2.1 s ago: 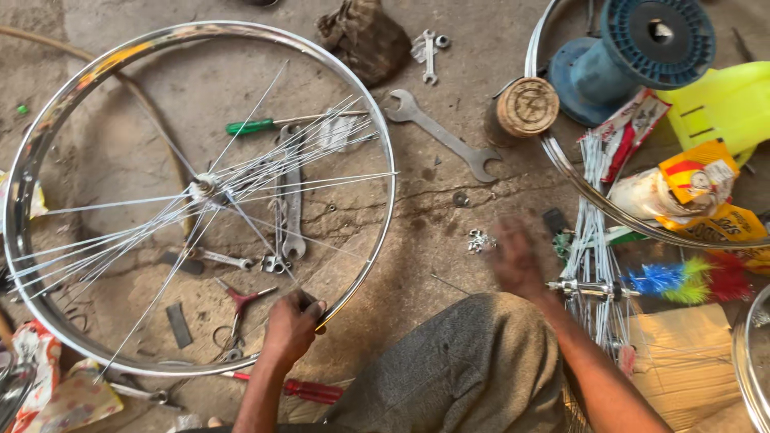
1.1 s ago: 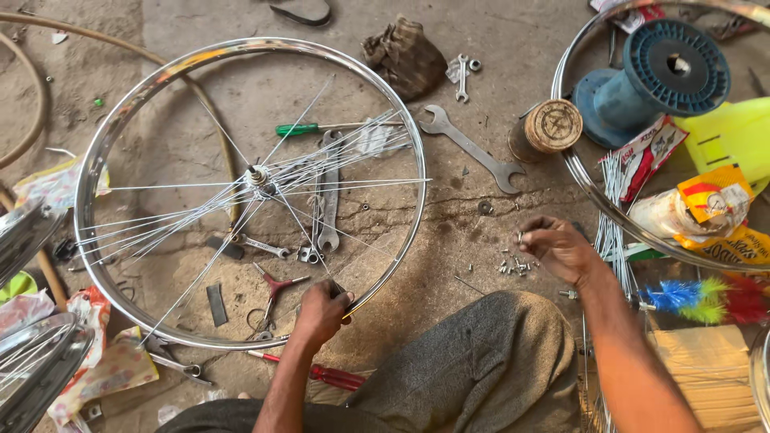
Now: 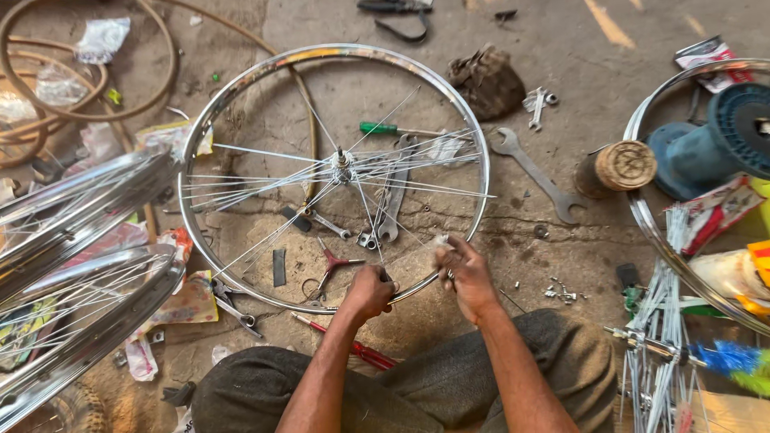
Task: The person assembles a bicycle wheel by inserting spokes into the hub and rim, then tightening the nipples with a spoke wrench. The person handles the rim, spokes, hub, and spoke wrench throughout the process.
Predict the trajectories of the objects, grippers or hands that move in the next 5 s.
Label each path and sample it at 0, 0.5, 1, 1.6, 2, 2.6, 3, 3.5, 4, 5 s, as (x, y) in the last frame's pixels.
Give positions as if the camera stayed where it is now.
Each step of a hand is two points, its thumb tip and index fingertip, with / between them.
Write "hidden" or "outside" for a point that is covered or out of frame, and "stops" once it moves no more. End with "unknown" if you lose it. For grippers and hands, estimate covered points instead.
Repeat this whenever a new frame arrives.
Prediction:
handful of small silver spoke nipples: (449, 273) (448, 312) (425, 328) (423, 321) (418, 330) (420, 330) (414, 321) (414, 329) (418, 322) hidden
left hand: (393, 285)/(390, 293) (400, 286)/(395, 287) (406, 283)/(401, 282) (408, 284)/(401, 281) (408, 283)/(401, 283) (410, 285)/(403, 284) (408, 287)/(400, 285) (408, 289)/(400, 288) (409, 286)/(401, 288) (401, 281)/(393, 289)
right hand: (445, 258)/(444, 247) (449, 292)/(446, 288) (426, 316)/(419, 309) (429, 305)/(426, 304) (417, 314)/(416, 312) (414, 313)/(417, 308) (419, 300)/(411, 305) (423, 306)/(412, 308) (431, 302)/(416, 305) (392, 305)/(399, 301)

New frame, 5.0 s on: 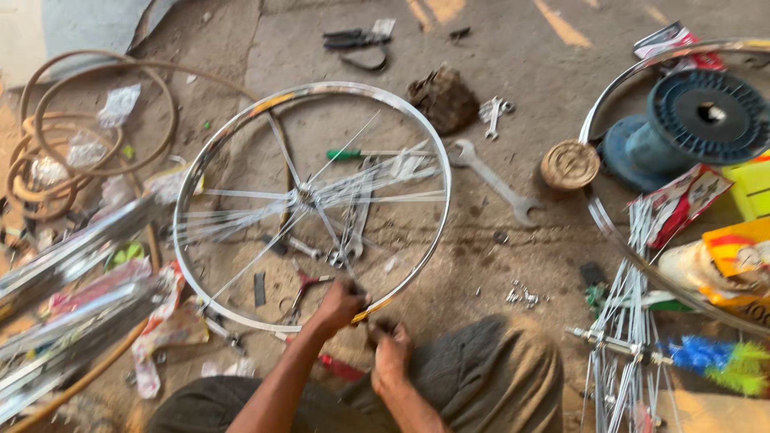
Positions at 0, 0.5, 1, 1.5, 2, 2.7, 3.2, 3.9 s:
handful of small silver spoke nipples: hidden hidden (386, 333) (392, 342) (432, 313) (423, 312) (429, 324) (420, 320)
left hand: (376, 295)/(369, 303) (371, 296)/(369, 299) (382, 295)/(377, 294) (384, 302)/(377, 299) (351, 312)/(349, 302) (403, 295)/(401, 275) (388, 294)/(388, 283) (396, 290)/(392, 282)
right hand: (368, 319)/(375, 314) (371, 326)/(374, 316) (388, 312)/(387, 309) (391, 321)/(393, 315) (438, 302)/(436, 290) (421, 284)/(423, 283) (425, 302)/(428, 301) (416, 299)/(418, 293)

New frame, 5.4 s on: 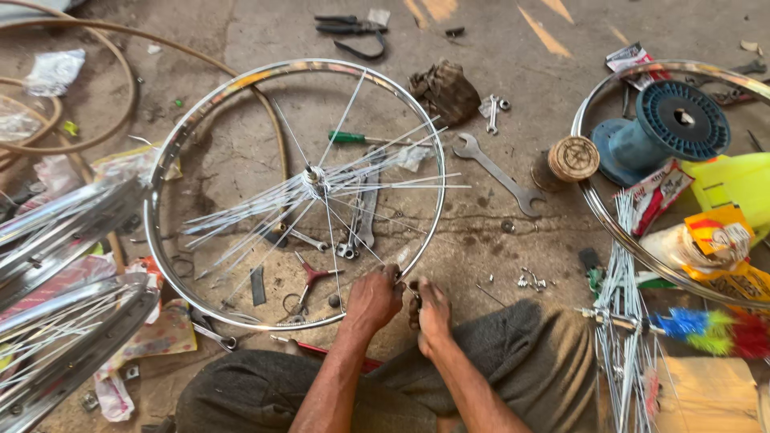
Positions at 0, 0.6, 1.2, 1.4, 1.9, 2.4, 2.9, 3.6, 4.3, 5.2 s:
chrome bicycle wheel with hub and spokes: (310, 185) (310, 186) (311, 191) (312, 192) (315, 202) (315, 202) (318, 199) (318, 195) (319, 189) (320, 185)
handful of small silver spoke nipples: (417, 312) (454, 292) (447, 282) (450, 287) (443, 301) (424, 310) (443, 315) (427, 309) (439, 310) (439, 310)
left hand: (401, 286)/(394, 276) (393, 303)/(386, 296) (372, 257)/(366, 267) (353, 206)/(345, 206) (352, 195)/(352, 197) (351, 194)/(354, 195) (338, 189)/(351, 194) (405, 288)/(398, 301) (414, 285)/(406, 286) (415, 282)/(407, 285)
right hand: (421, 285)/(421, 279) (452, 272)/(457, 263) (455, 262)/(457, 258) (458, 266)/(462, 262) (447, 281)/(449, 276) (419, 291)/(427, 290) (438, 297)/(447, 298) (429, 291)/(430, 288) (441, 294)/(439, 285) (442, 291)/(441, 287)

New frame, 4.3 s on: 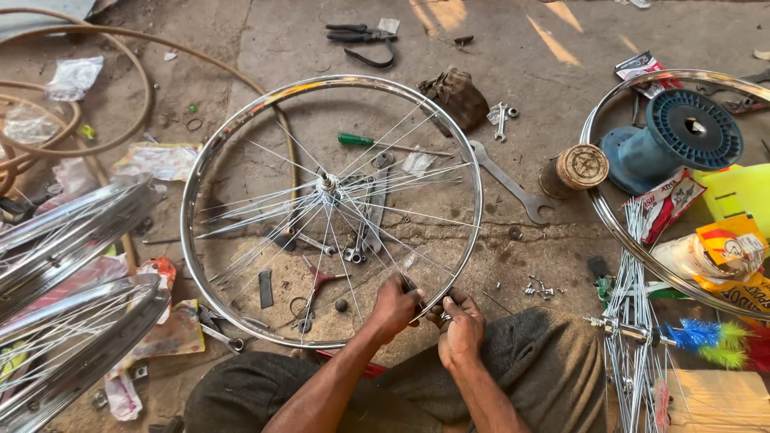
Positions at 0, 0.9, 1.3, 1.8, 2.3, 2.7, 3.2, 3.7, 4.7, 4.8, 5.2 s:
handful of small silver spoke nipples: (445, 316) (446, 316) (445, 316) (444, 315) (440, 324) (430, 327) (429, 327) (420, 325) stops
right hand: (448, 300)/(446, 292) (449, 298)/(448, 293) (447, 298)/(447, 292) (446, 299)/(446, 293) (440, 304)/(440, 299) (424, 312)/(427, 307) (425, 311)/(425, 307) (429, 302)/(419, 299) stops

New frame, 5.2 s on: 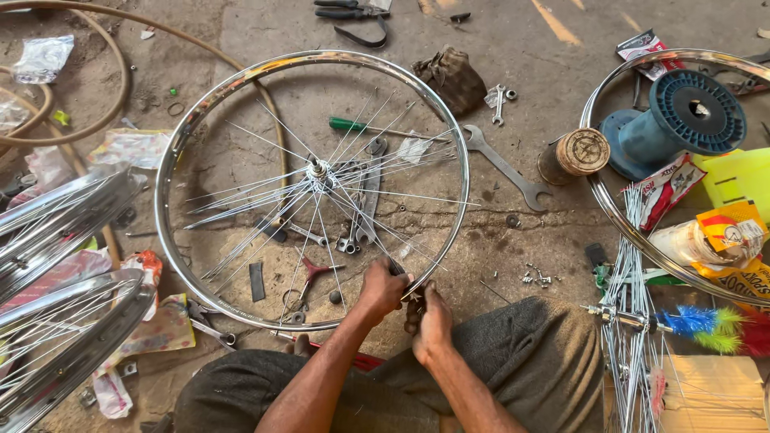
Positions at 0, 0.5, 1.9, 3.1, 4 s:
handful of small silver spoke nipples: (415, 314) (419, 312) (435, 299) (436, 315) (421, 317)
left hand: (407, 277)/(399, 276) (408, 278)/(399, 275) (397, 299)/(379, 303) (422, 279)/(412, 286) (410, 272)/(403, 282)
right hand: (426, 292)/(418, 289) (422, 295)/(419, 287) (444, 268)/(445, 268) (441, 282)/(443, 284) (417, 297)/(417, 292)

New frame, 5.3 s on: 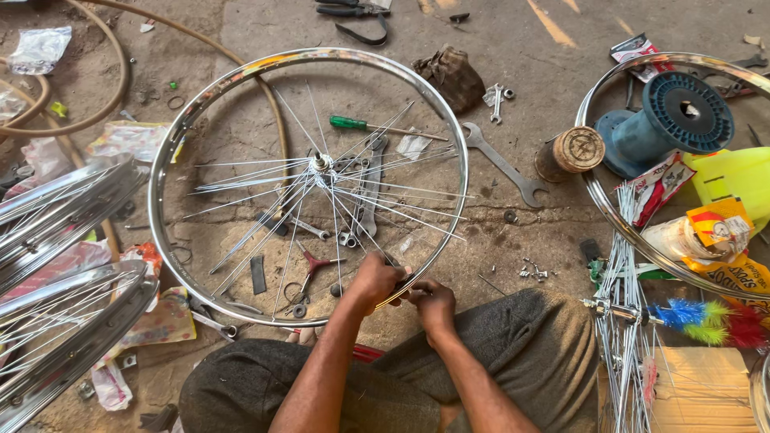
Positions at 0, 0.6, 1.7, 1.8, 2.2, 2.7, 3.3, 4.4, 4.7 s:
handful of small silver spoke nipples: hidden hidden (428, 311) (425, 310) (421, 310) (416, 311) (419, 310) (418, 314) (413, 316)
right hand: (411, 291)/(411, 285) (382, 296)/(384, 291) (421, 289)/(420, 287) (421, 291)/(420, 287) (419, 294)/(417, 289) (427, 286)/(418, 285) (421, 291)/(419, 281) (421, 292)/(419, 291) (419, 292)/(414, 290)

